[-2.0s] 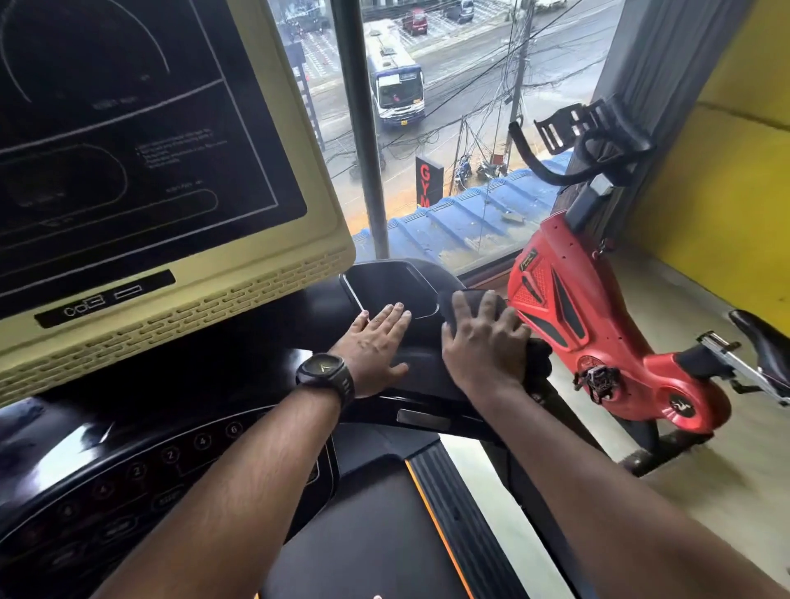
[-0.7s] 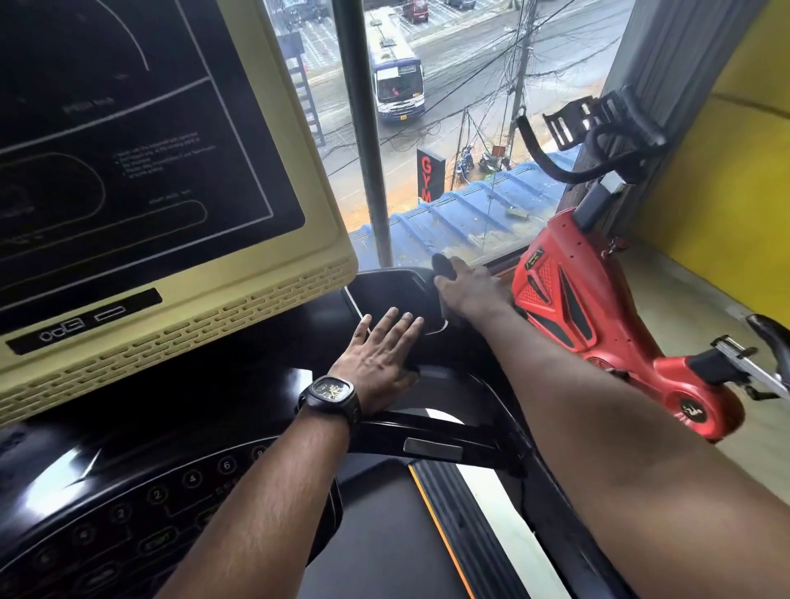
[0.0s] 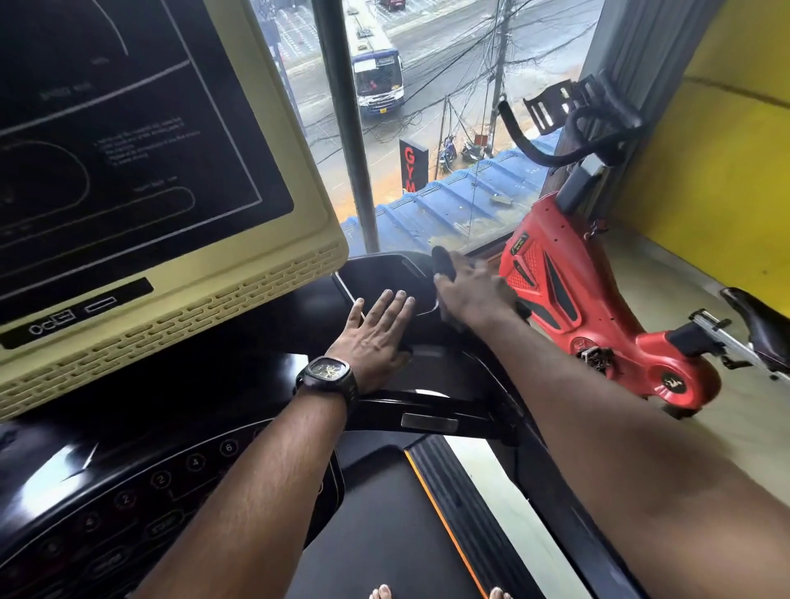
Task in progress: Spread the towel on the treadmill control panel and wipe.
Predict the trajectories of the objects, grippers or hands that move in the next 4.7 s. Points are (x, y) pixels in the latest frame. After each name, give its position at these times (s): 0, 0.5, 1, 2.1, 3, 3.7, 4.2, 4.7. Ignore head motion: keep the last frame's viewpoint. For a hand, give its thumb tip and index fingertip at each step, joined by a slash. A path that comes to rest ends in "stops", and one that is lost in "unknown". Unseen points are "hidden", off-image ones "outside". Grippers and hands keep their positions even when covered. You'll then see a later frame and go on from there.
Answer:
dark grey towel: (462, 282) (498, 320) (484, 327) (489, 345) (461, 340) (490, 341) (385, 416) (396, 408)
left hand: (410, 348)/(410, 294) (411, 348)/(414, 295) (405, 347)/(411, 296) (358, 357)/(373, 302) (345, 357)/(348, 316) (342, 371)/(341, 329) (326, 370)/(327, 354) (320, 372)/(316, 378)
right hand: (440, 274)/(453, 256) (455, 316)/(474, 294) (448, 356)/(443, 312) (469, 382)/(470, 381) (444, 375)/(446, 368) (458, 378)/(456, 371) (344, 378)/(356, 375) (347, 368)/(364, 379)

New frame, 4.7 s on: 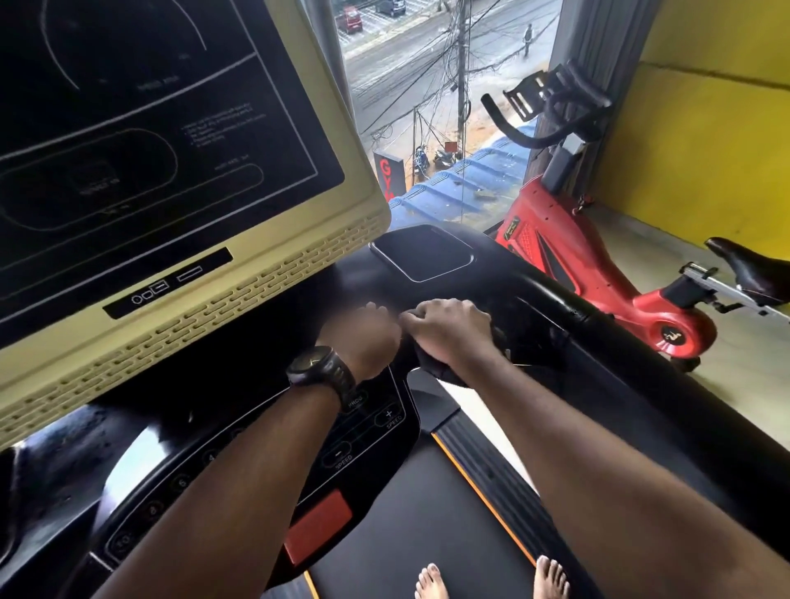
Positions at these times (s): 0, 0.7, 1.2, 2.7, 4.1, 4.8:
dark grey towel: (454, 346) (446, 346) (455, 347) (435, 351) (431, 350) (453, 348)
right hand: (408, 315)/(419, 328) (405, 317)/(418, 328) (415, 334)/(430, 338) (405, 307)/(411, 323) (402, 311)/(412, 322) (421, 311)/(434, 327)

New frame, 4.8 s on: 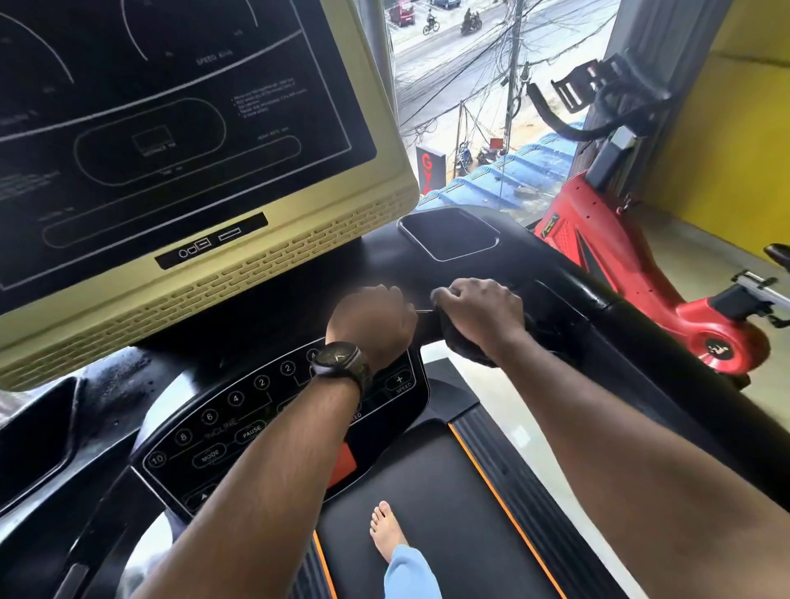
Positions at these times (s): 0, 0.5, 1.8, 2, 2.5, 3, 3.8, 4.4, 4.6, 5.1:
dark grey towel: (469, 326) (482, 330) (487, 274) (489, 273) (577, 278) (552, 260) (526, 233) (516, 220) (525, 225) (528, 236)
left hand: (409, 302)/(391, 306) (409, 304)/(391, 304) (412, 292)/(408, 278) (412, 293)/(407, 279) (437, 293)/(427, 263) (465, 291)/(462, 241) (457, 288)/(472, 241) stops
right hand: (441, 287)/(453, 305) (459, 319)/(469, 314) (490, 302)/(464, 300) (492, 304)/(461, 306) (537, 304)/(523, 260) (506, 269)/(507, 237) (488, 233)/(496, 218) (472, 215)/(481, 207) (493, 213)/(506, 211) (491, 231)/(502, 214)

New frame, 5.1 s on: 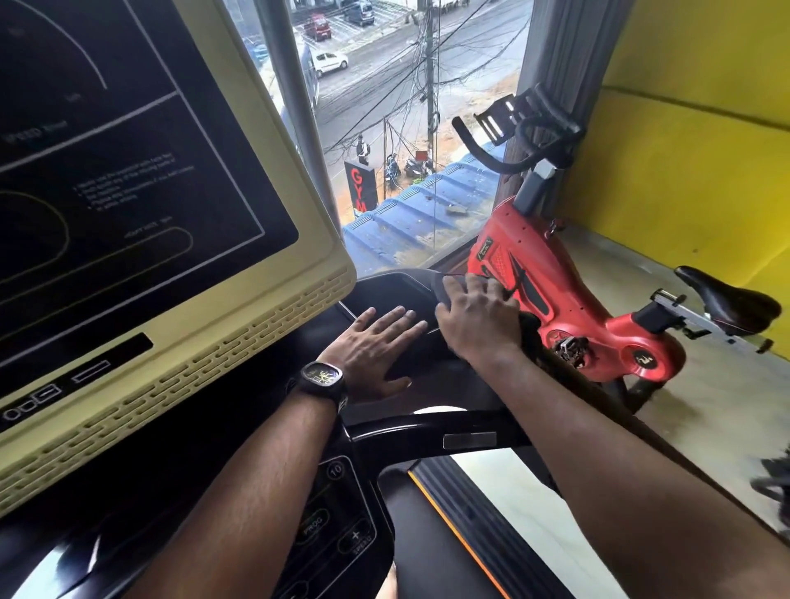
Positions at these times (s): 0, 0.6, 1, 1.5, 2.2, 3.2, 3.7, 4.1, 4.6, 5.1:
dark grey towel: (481, 309) (511, 324) (519, 322) (518, 331) (507, 319) (481, 307) (516, 325) (515, 332) (521, 332) (488, 353)
left hand: (410, 380)/(422, 317) (421, 378)/(441, 311) (432, 372)/(445, 307) (436, 369)/(443, 304) (438, 369)/(444, 306) (438, 368)/(444, 305) (441, 368)/(445, 305) (443, 365)/(444, 303) (439, 366)/(445, 306) (413, 351)/(439, 308)
right hand: (441, 307)/(450, 282) (479, 310)/(492, 290) (480, 309)/(495, 294) (474, 337)/(492, 316) (466, 301)/(480, 292) (474, 284)/(480, 279) (480, 310)/(494, 302) (475, 342)/(489, 319) (479, 337)/(486, 304) (487, 398)/(478, 402)

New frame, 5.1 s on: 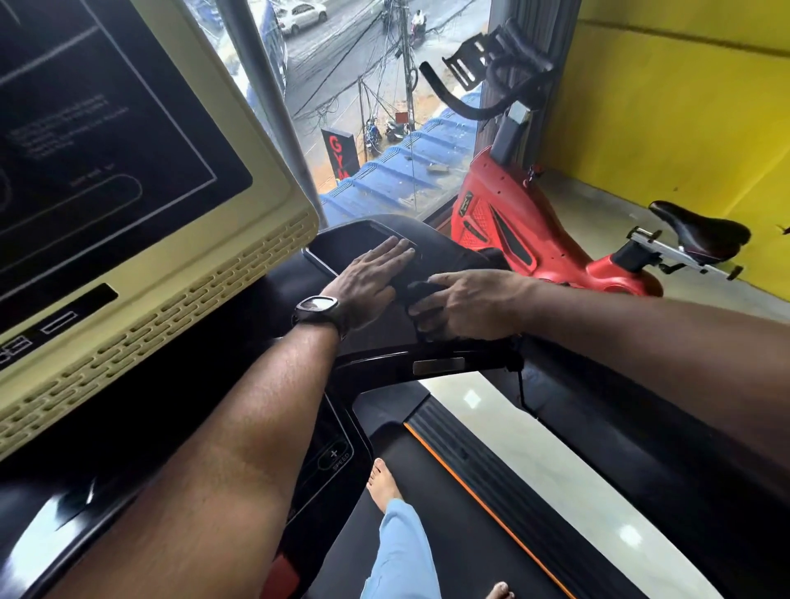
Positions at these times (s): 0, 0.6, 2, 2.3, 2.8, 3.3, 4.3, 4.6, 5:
dark grey towel: (454, 287) (445, 287) (466, 286) (442, 281) (444, 284) (488, 275) (481, 266) (479, 265) (474, 262)
left hand: (382, 291)/(406, 249) (385, 279)/(391, 244) (387, 278)/(389, 245) (387, 278)/(389, 244) (386, 278)/(385, 238) (387, 278)/(384, 237) (387, 279)/(389, 240) (388, 280)/(390, 243) (390, 283)/(394, 244)
right hand: (455, 328)/(449, 335) (454, 331)/(444, 329) (448, 334)/(443, 336) (442, 332)/(430, 330) (436, 327)/(404, 321) (446, 302)/(426, 290) (440, 296)/(435, 256) (427, 290)/(426, 249) (430, 273)/(438, 240)

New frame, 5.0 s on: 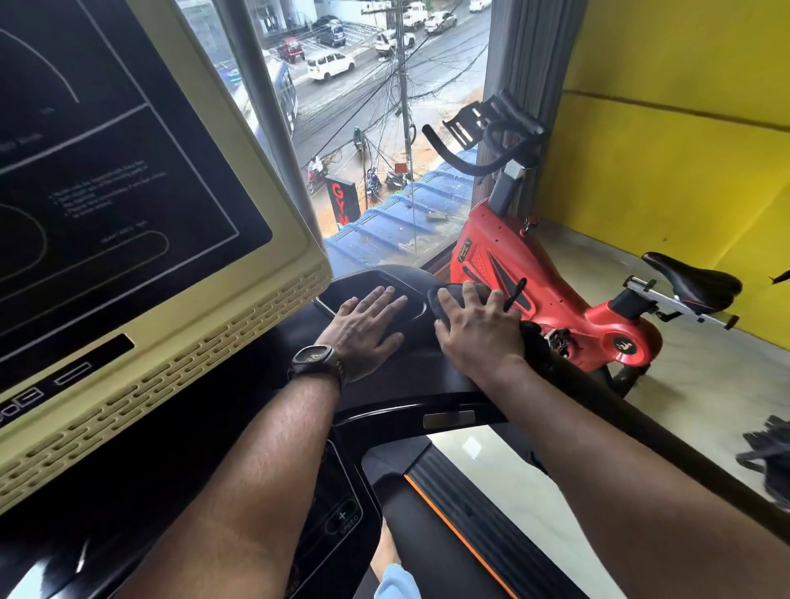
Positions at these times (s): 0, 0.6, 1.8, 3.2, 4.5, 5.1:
dark grey towel: (481, 314) (478, 306) (508, 321) (493, 311) (502, 329) (513, 321)
left hand: (399, 333)/(403, 294) (405, 340)/(410, 296) (420, 342)/(428, 292) (427, 341)/(425, 291) (433, 350)/(441, 300) (445, 350)/(447, 295)
right hand: (438, 323)/(445, 291) (439, 298)/(449, 280) (467, 306)/(486, 295) (454, 294)/(471, 286) (460, 332)/(477, 312) (477, 296)/(489, 294)

